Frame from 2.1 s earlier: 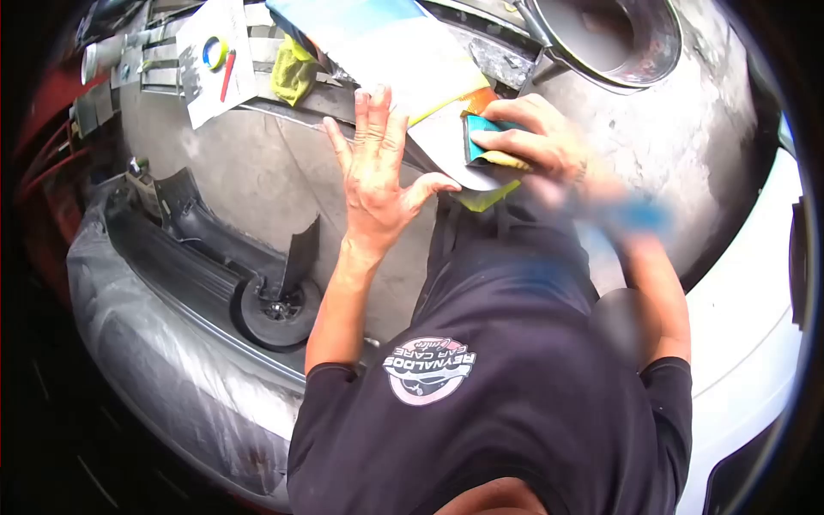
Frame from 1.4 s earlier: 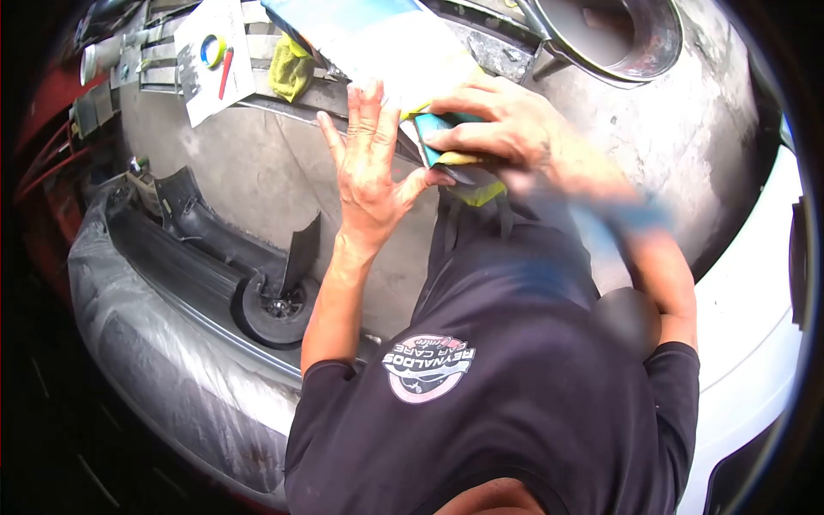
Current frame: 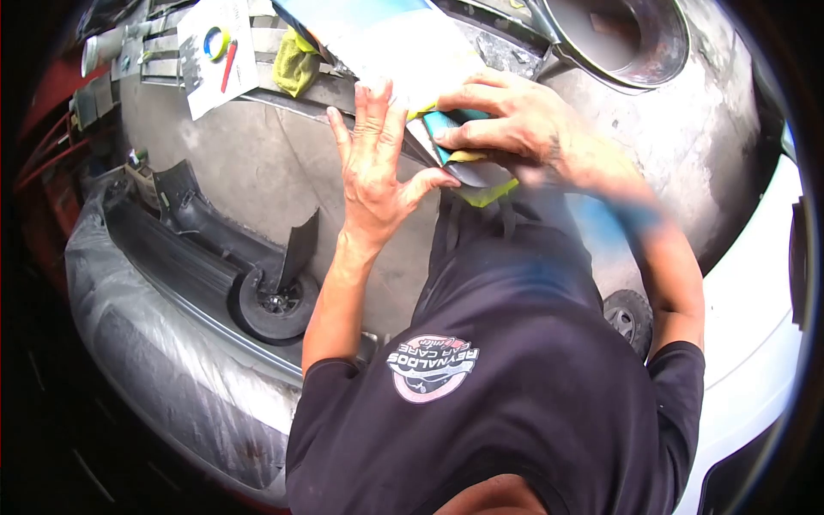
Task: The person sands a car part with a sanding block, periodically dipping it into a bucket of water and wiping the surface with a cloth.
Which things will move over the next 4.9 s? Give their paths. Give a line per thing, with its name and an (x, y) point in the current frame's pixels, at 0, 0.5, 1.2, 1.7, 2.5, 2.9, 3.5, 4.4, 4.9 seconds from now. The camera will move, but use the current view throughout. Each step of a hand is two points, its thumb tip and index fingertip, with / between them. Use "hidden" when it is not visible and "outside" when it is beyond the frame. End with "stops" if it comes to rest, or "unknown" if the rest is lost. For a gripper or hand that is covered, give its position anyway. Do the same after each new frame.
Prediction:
teal and yellow sanding block with sandpaper: (453, 136) (486, 133) (492, 141) (514, 167) (482, 146) (479, 155) (472, 155) (556, 174) (519, 173)
right hand: (487, 160)/(451, 142) (504, 159)/(474, 137) (503, 165)/(483, 144) (519, 189)/(501, 163) (494, 176)/(471, 147) (489, 186)/(461, 158) (476, 188)/(459, 157) (559, 207)/(558, 168) (524, 203)/(514, 166)

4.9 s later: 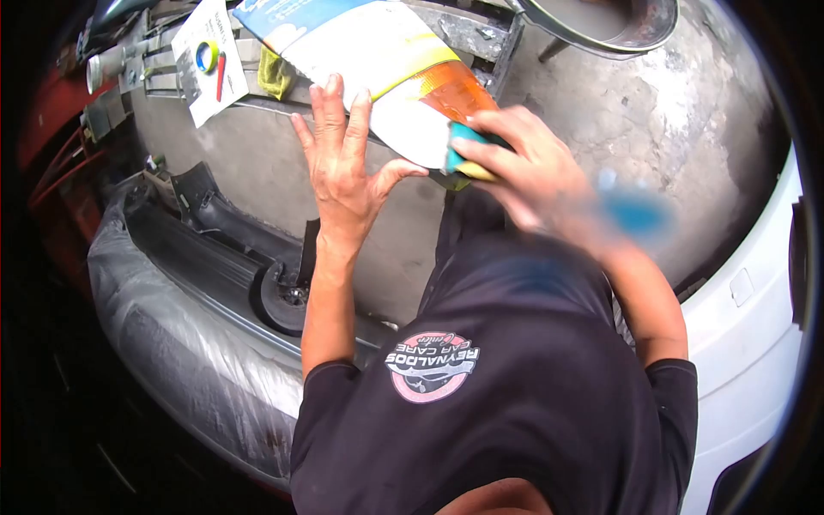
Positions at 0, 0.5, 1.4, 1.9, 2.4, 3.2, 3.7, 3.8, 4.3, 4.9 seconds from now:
teal and yellow sanding block with sandpaper: (474, 151) (450, 132) (456, 117) (528, 135) (488, 127) (490, 141) (477, 140) (480, 139) (456, 121) (450, 119)
left hand: (431, 170)/(365, 89) (428, 171)/(349, 87) stops
right hand: (487, 183)/(463, 144) (462, 160)/(439, 128) (483, 151)/(448, 119) (543, 167)/(523, 130) (503, 152)/(478, 126) (494, 161)/(478, 138) (508, 156)/(477, 141) (512, 157)/(478, 140) (497, 138)/(454, 121) (483, 143)/(446, 122)

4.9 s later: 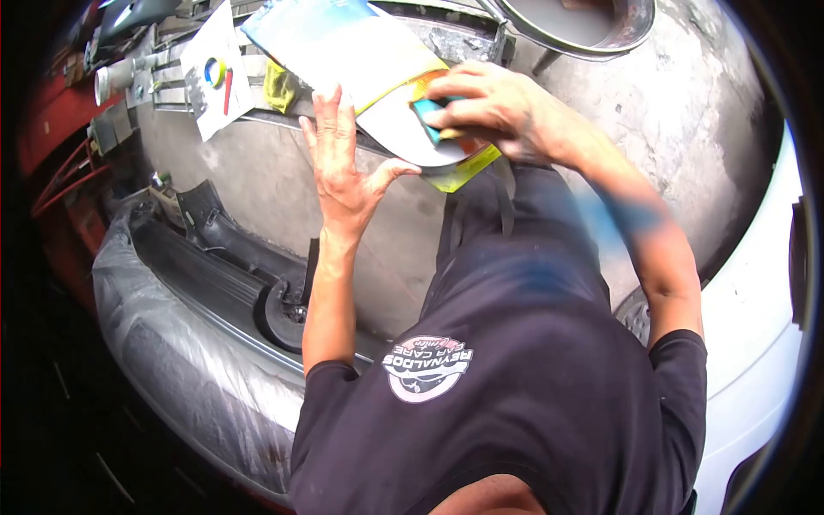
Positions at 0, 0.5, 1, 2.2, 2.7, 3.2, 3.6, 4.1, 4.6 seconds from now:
teal and yellow sanding block with sandpaper: (438, 120) (438, 116) (463, 133) (494, 86) (583, 96) (527, 150) (518, 158) (508, 166) (470, 153)
right hand: (470, 141)/(434, 122) (475, 133)/(438, 115) (501, 146)/(462, 130) (509, 115)/(492, 78) (582, 126)/(585, 88) (531, 184)/(527, 142) (521, 191)/(516, 150) (511, 198)/(508, 158) (478, 187)/(468, 142)

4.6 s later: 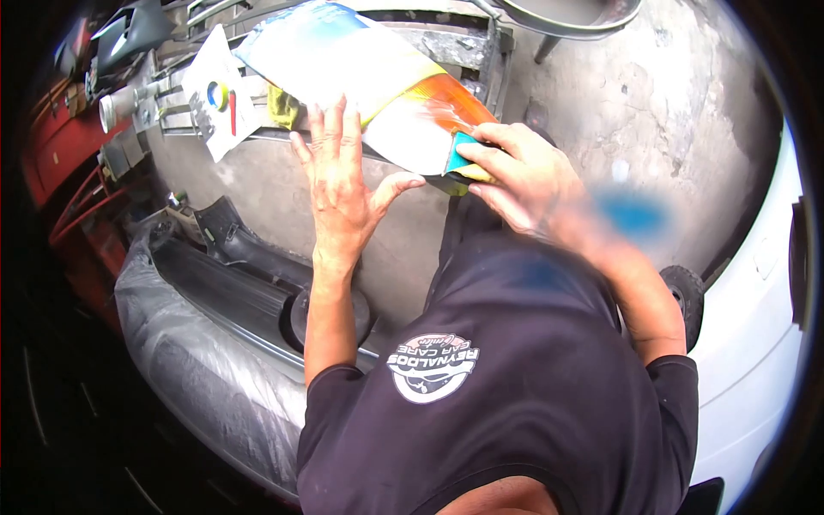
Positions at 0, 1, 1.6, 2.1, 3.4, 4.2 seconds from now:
teal and yellow sanding block with sandpaper: (471, 157) (386, 170) (391, 173) (367, 159) hidden (362, 158)
left hand: (423, 179)/(353, 102) (318, 52)/(312, 25) (335, 64)/(332, 51) (327, 55)/(341, 28) unknown
right hand: (482, 190)/(467, 147) (398, 200)/(366, 169) (405, 188)/(371, 172) (385, 177)/(352, 165) unknown

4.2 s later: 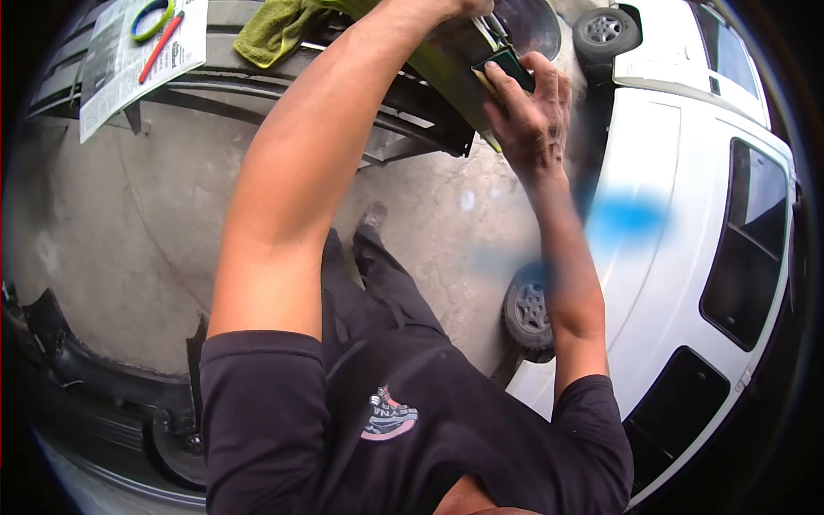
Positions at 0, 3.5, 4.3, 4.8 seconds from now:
teal and yellow sanding block with sandpaper: (505, 73) hidden (544, 189) (533, 171)

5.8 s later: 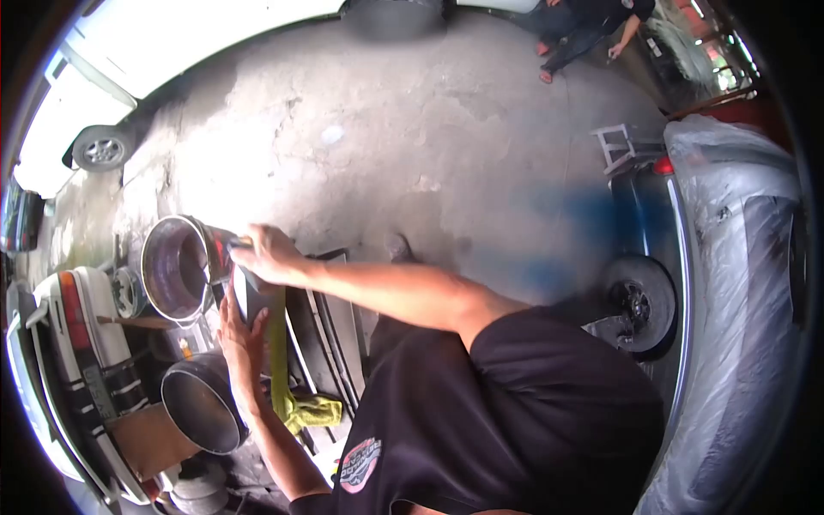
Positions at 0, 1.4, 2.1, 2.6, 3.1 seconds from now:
teal and yellow sanding block with sandpaper: (242, 250) (346, 215) (330, 225) (287, 213) (271, 175)
left hand: (264, 309)/(230, 282) (309, 274)/(281, 250) (252, 311)/(223, 301) (229, 341)/(210, 344) (294, 219)/(269, 220)
right hand: (236, 253)/(242, 237) (330, 205)/(331, 209) (319, 223)/(310, 218) (279, 213)/(266, 211) (280, 179)/(267, 182)

